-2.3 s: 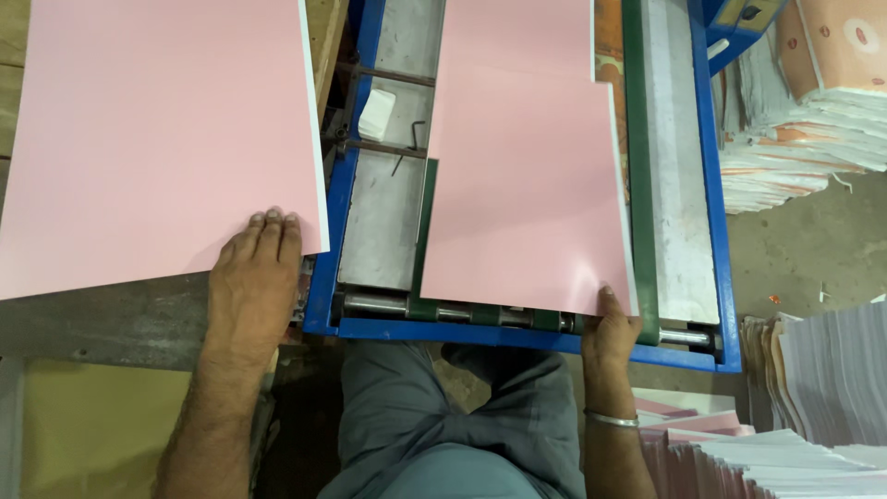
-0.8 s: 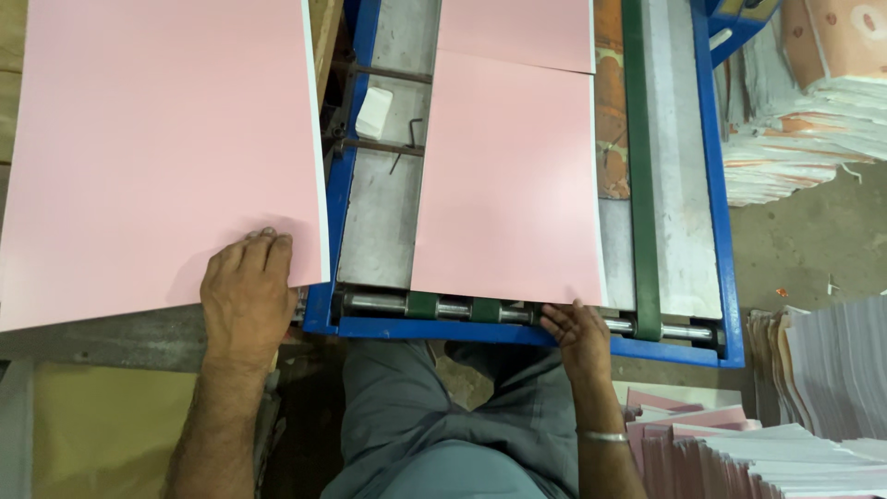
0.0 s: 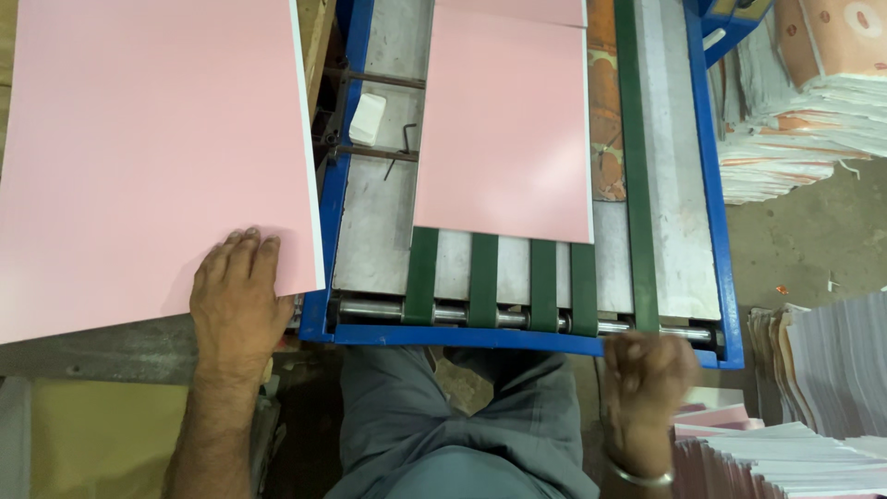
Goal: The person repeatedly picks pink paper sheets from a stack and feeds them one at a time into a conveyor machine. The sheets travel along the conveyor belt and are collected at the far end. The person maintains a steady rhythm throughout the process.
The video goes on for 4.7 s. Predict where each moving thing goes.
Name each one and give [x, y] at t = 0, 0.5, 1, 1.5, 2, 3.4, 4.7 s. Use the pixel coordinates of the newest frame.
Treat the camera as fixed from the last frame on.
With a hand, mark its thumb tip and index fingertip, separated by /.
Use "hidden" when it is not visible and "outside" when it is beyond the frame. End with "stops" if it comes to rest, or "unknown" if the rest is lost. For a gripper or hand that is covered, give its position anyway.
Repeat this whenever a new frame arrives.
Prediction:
pink paper sheet: [155, 146] [188, 164] [466, 169] [513, 234] [508, 203] [496, 16] [496, 16]
pink paper sheet: hidden [19, 161] [19, 161] [156, 148] [159, 149] [140, 142] [291, 105]
left hand: [282, 282]/[270, 237] [309, 290]/[303, 244] [332, 276]/[304, 228] [285, 263]/[285, 236] [283, 272]/[285, 242] [265, 265]/[259, 229] [424, 303]/[416, 255]
right hand: [663, 333]/[646, 361] [480, 344]/[476, 298] [575, 276]/[589, 264] [597, 343]/[602, 330] [591, 307]/[597, 295] [540, 275]/[551, 253] [452, 256]/[445, 245]

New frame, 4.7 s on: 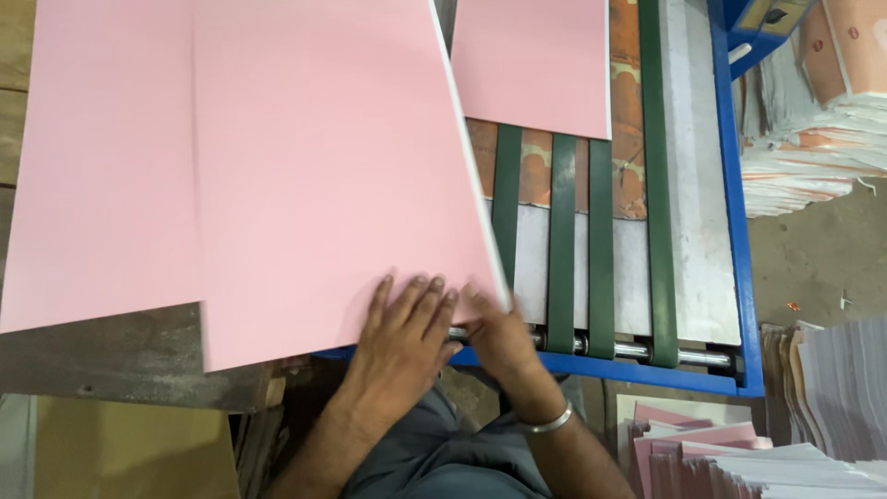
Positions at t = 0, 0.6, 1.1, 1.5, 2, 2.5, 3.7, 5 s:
pink paper sheet: [340, 166] [543, 203] [539, 172] [534, 137] [550, 88] stops
pink paper sheet: [104, 152] [178, 151] [185, 160] [183, 164] [172, 168] [393, 175] [528, 211] [545, 68]
pink paper sheet: hidden hidden hidden hidden [311, 243] [311, 243] [179, 172] [253, 185]
left hand: [445, 337]/[438, 286] [299, 282]/[304, 257] [294, 280]/[299, 253] [290, 290]/[298, 257] [265, 267]/[266, 233] [394, 321]/[378, 273] [282, 287]/[293, 261] [381, 321]/[378, 269]
right hand: [474, 287]/[465, 272] [621, 302]/[626, 293] [610, 268]/[618, 269] [596, 254]/[586, 250] [538, 287]/[522, 273] [538, 282]/[529, 275] [603, 324]/[607, 322] [472, 332]/[449, 305]

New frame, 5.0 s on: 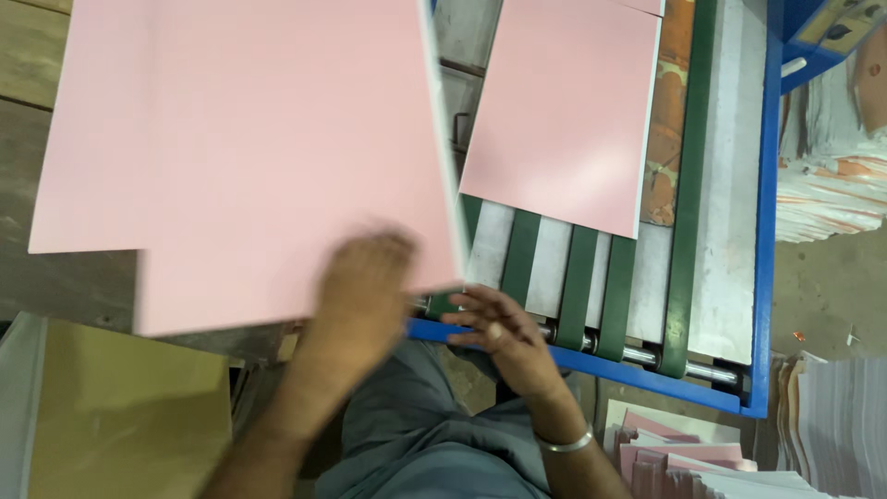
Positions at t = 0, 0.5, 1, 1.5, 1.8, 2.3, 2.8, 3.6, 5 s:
pink paper sheet: [294, 146] [502, 171] [563, 233] [558, 242] [560, 219] [565, 185] [612, 43] stops
pink paper sheet: [94, 125] [94, 125] [209, 126] [221, 123] [219, 120] [212, 118] [213, 116] [532, 246] [610, 292]
pink paper sheet: hidden hidden hidden hidden hidden hidden [345, 222] [345, 222] [221, 121]
left hand: [401, 299]/[406, 246] [342, 251]/[323, 199] [322, 252]/[329, 220] [324, 257]/[328, 215] [317, 260]/[327, 221] [326, 262]/[318, 215] [299, 238]/[298, 202] [338, 260]/[326, 220] [314, 260]/[324, 229]
right hand: [492, 322]/[471, 292] [607, 279]/[613, 265] [633, 338]/[637, 328] [613, 369]/[617, 358] [617, 330]/[619, 325] [607, 319]/[598, 309] [572, 344]/[558, 327] [626, 319]/[633, 309] [618, 329]/[628, 320]

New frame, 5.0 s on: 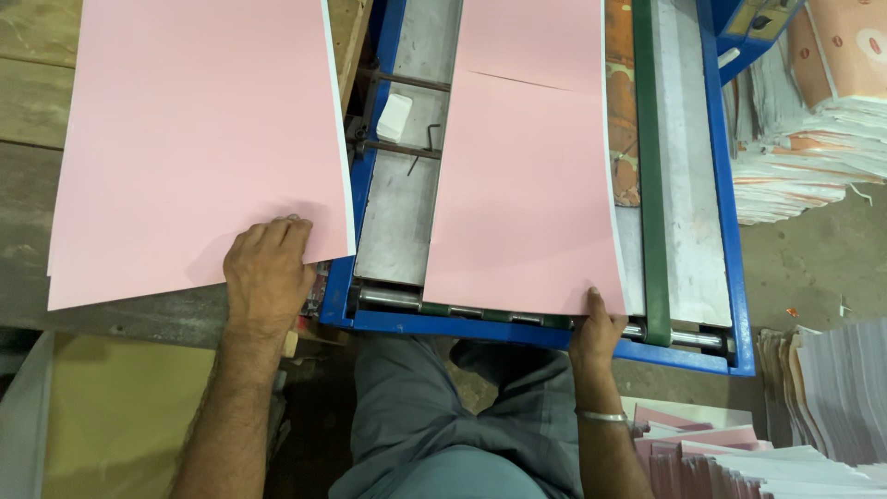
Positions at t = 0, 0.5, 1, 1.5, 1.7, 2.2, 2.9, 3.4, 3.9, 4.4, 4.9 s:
pink paper sheet: [524, 194] [519, 40] stops
pink paper sheet: [201, 132] [198, 127] [198, 128] [360, 187] [449, 186] [526, 216] [521, 218] [527, 187] [522, 128] stops
pink paper sheet: hidden hidden hidden [142, 136] [142, 136] [190, 113] [197, 135] [174, 166] [128, 138] [66, 94] [279, 133]
left hand: [299, 254]/[304, 223] [328, 255]/[302, 217] [293, 255]/[290, 212] [435, 321]/[418, 272] [347, 264]/[326, 224] [309, 237]/[310, 217] [312, 242]/[313, 216] [310, 254]/[312, 229] [307, 253]/[306, 229] [312, 267]/[309, 230] [432, 305]/[418, 257]
right hand: [595, 291]/[604, 284] [587, 294]/[579, 286] [531, 309]/[517, 295] [501, 280]/[492, 272] [576, 272]/[571, 267] [613, 310]/[617, 310] [597, 320]/[594, 320] [591, 285]/[584, 280] [564, 333]/[557, 322] [507, 308]/[495, 297] [481, 257]/[471, 254]

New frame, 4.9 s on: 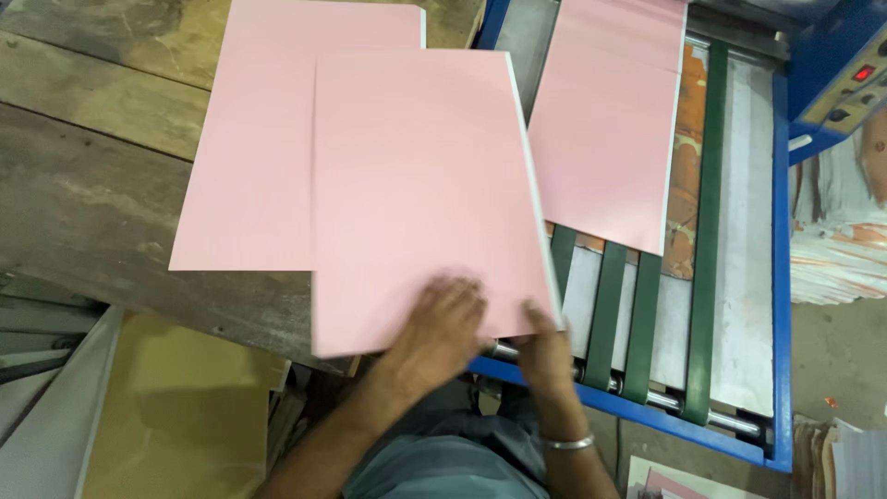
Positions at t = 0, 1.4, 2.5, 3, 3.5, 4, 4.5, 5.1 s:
pink paper sheet: [427, 197] [582, 239] [617, 79] stops
pink paper sheet: [261, 136] [318, 130] [365, 249] [357, 252] [390, 208] [490, 212] [574, 243] [586, 203]
left hand: [487, 343]/[481, 297] [383, 267]/[384, 231] [357, 422]/[376, 394] [366, 416]/[379, 395] [421, 372]/[427, 345] [524, 393]/[525, 355] [461, 380]/[464, 363] [462, 405]/[459, 393]
right hand: [534, 306]/[523, 300] [635, 348]/[638, 356] [531, 154]/[518, 155] [526, 142]/[524, 142] [575, 213]/[546, 213] [580, 325]/[580, 319] [631, 364]/[639, 356] [639, 309]/[636, 303]

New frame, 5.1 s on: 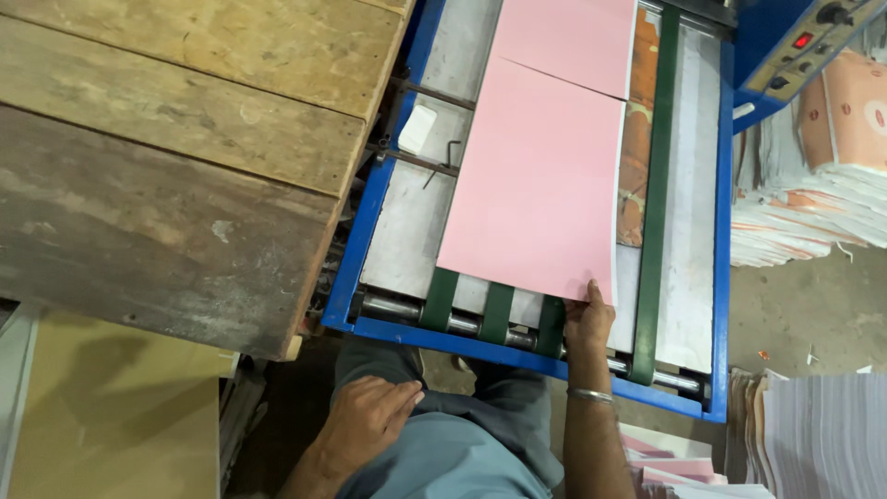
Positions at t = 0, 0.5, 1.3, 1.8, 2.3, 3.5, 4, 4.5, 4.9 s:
pink paper sheet: [541, 180] [484, 270] [484, 270] [484, 270] [484, 270] [484, 270] hidden hidden hidden
yellow sheet with white back: [118, 413] [118, 413] outside outside [178, 359] [559, 183] [560, 122] [570, 63] outside
left hand: [420, 399]/[417, 386] [316, 425]/[315, 412] outside outside [392, 398]/[391, 335] [332, 171]/[304, 176] [329, 165]/[297, 170] [330, 149]/[301, 154] [319, 148]/[287, 126]
right hand: [594, 281]/[590, 275] [512, 280]/[515, 260] [354, 337]/[355, 254] [339, 344]/[331, 278] [482, 345]/[446, 292] [577, 315]/[593, 309] [578, 249]/[587, 242] [572, 218]/[572, 215] [572, 171]/[573, 170]

